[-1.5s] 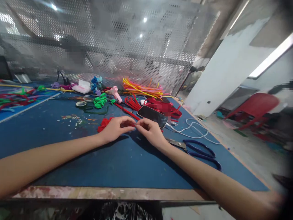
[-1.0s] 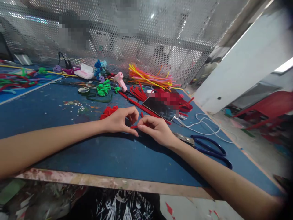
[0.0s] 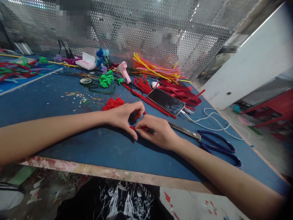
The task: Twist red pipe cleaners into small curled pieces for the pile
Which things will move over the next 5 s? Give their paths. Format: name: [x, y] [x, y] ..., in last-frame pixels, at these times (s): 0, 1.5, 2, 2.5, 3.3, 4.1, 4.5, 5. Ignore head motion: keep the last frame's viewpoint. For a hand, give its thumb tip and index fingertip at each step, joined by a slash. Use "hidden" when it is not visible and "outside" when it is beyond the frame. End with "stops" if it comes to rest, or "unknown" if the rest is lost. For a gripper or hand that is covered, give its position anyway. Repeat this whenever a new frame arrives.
red pipe cleaner: [134, 128] [147, 116] [145, 111] [138, 120] [139, 124] [144, 110] [145, 110] [145, 113]
left hand: [138, 142]/[140, 118] [144, 126]/[149, 118] [146, 116]/[143, 111] [144, 132]/[150, 106] [144, 133]/[145, 114] [147, 116]/[147, 104] [144, 111]/[149, 108] [144, 116]/[148, 111]
right hand: [136, 130]/[137, 132] [141, 121]/[149, 111] [147, 113]/[148, 114] [142, 121]/[142, 122] [142, 127]/[143, 129] [146, 112]/[142, 113] [148, 114]/[146, 108] [147, 114]/[149, 112]

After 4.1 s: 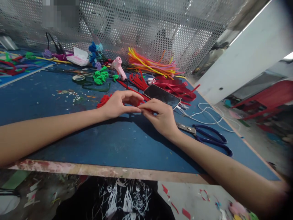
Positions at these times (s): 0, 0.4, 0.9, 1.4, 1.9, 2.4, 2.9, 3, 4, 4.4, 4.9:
red pipe cleaner: [140, 107] [142, 107] [141, 110] [142, 112] [141, 114] [140, 115] [140, 117] [139, 117] [140, 113] [143, 114] [143, 114]
left hand: [143, 112]/[143, 100] [140, 107]/[145, 105] [140, 113]/[144, 108] [140, 114]/[141, 103] [139, 117]/[143, 104] [140, 113]/[143, 108] [138, 118]/[144, 108] [138, 118]/[144, 109] [138, 114]/[143, 108] stops
right hand: [142, 109]/[138, 110] [144, 111]/[142, 104] [143, 110]/[146, 109] [145, 111]/[140, 113] [146, 114]/[138, 116] [144, 113]/[139, 115] [143, 114]/[140, 118] [143, 114]/[139, 117] [142, 114]/[139, 114] [140, 116]/[142, 115] [142, 114]/[145, 117]

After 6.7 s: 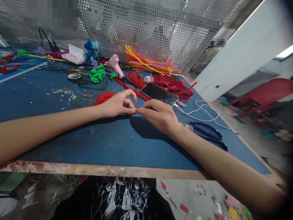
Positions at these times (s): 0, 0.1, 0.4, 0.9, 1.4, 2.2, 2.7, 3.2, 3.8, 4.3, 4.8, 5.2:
red pipe cleaner: [137, 109] [137, 109] [138, 112] [138, 109] [138, 110] [138, 106] [136, 98] [138, 106] [143, 105] [143, 105] [141, 111] [138, 109]
left hand: [137, 113]/[134, 102] [136, 113]/[134, 103] [136, 114]/[135, 108] [138, 109]/[134, 106] [137, 109]/[136, 108] [136, 103]/[137, 106] [134, 86]/[135, 85] [134, 92]/[134, 89] [135, 93]/[136, 90] [135, 94]/[134, 89] [133, 96]/[130, 88] [133, 95]/[131, 88]
right hand: [141, 112]/[138, 114] [141, 111]/[139, 114] [139, 111]/[139, 113] [138, 109]/[139, 113] [138, 110]/[140, 115] [135, 104]/[139, 112] [131, 86]/[130, 92] [131, 93]/[135, 99] [135, 95]/[138, 98] [133, 95]/[137, 99] [134, 99]/[133, 100] [133, 98]/[134, 100]

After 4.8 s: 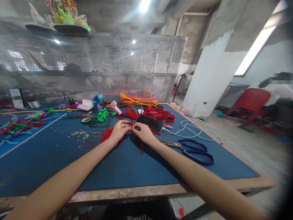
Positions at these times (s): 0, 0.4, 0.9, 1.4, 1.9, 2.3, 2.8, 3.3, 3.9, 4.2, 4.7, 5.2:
red pipe cleaner: [140, 138] [137, 137] [133, 138] [130, 138] [130, 138] [129, 138] [128, 137] [123, 133] [127, 123] [127, 123] [124, 125] [125, 126]
left hand: [131, 128]/[128, 123] [131, 128]/[129, 123] [132, 128]/[129, 124] [131, 129]/[128, 122] [132, 128]/[128, 125] [132, 128]/[128, 125] [132, 127]/[128, 123] [131, 129]/[129, 125] [133, 132]/[132, 124] [134, 125]/[132, 122] [133, 125]/[132, 126] [134, 127]/[133, 127]
right hand: [133, 130]/[132, 131] [132, 129]/[133, 131] [132, 131]/[133, 130] [131, 128]/[132, 129] [132, 127]/[134, 129] [132, 127]/[134, 129] [131, 126]/[133, 128] [130, 128]/[133, 129] [136, 120]/[137, 123] [136, 121]/[138, 123] [133, 124]/[133, 125] [134, 126]/[133, 126]

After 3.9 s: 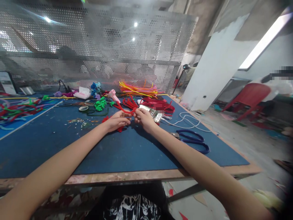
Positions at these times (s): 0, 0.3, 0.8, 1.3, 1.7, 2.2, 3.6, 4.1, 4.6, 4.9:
red pipe cleaner: [125, 112] [125, 112] [122, 113] [123, 115] [122, 115] [123, 114] [123, 116] [118, 112] stops
left hand: [131, 121]/[130, 113] [132, 115]/[130, 111] [131, 114]/[130, 115] [132, 116]/[131, 116] [132, 117]/[131, 116] [131, 117]/[129, 114] [129, 121]/[129, 119] [127, 115]/[128, 117] [127, 114]/[128, 114] [129, 114]/[128, 115]
right hand: [134, 110]/[136, 113] [134, 110]/[137, 113] [131, 113]/[132, 114] [133, 115]/[132, 115] [133, 114]/[132, 115] [131, 118]/[132, 120] [132, 118]/[132, 122] [131, 116]/[131, 119] stops

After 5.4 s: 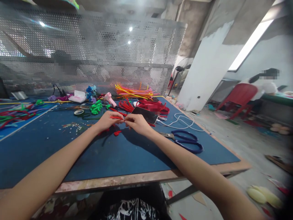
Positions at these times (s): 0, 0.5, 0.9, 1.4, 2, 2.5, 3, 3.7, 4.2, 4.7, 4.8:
left hand: [126, 121]/[124, 120] [125, 116]/[123, 116] [126, 117]/[126, 117] [127, 117]/[126, 118] [128, 120]/[128, 122] [127, 116]/[126, 117] [128, 119]/[127, 120] [128, 121]/[120, 117] [126, 122]/[118, 117] stops
right hand: [127, 122]/[125, 124] [126, 116]/[127, 116] [127, 116]/[126, 116] [127, 117]/[127, 117] [128, 122]/[130, 122] [127, 117]/[128, 118] [128, 121]/[128, 123] stops

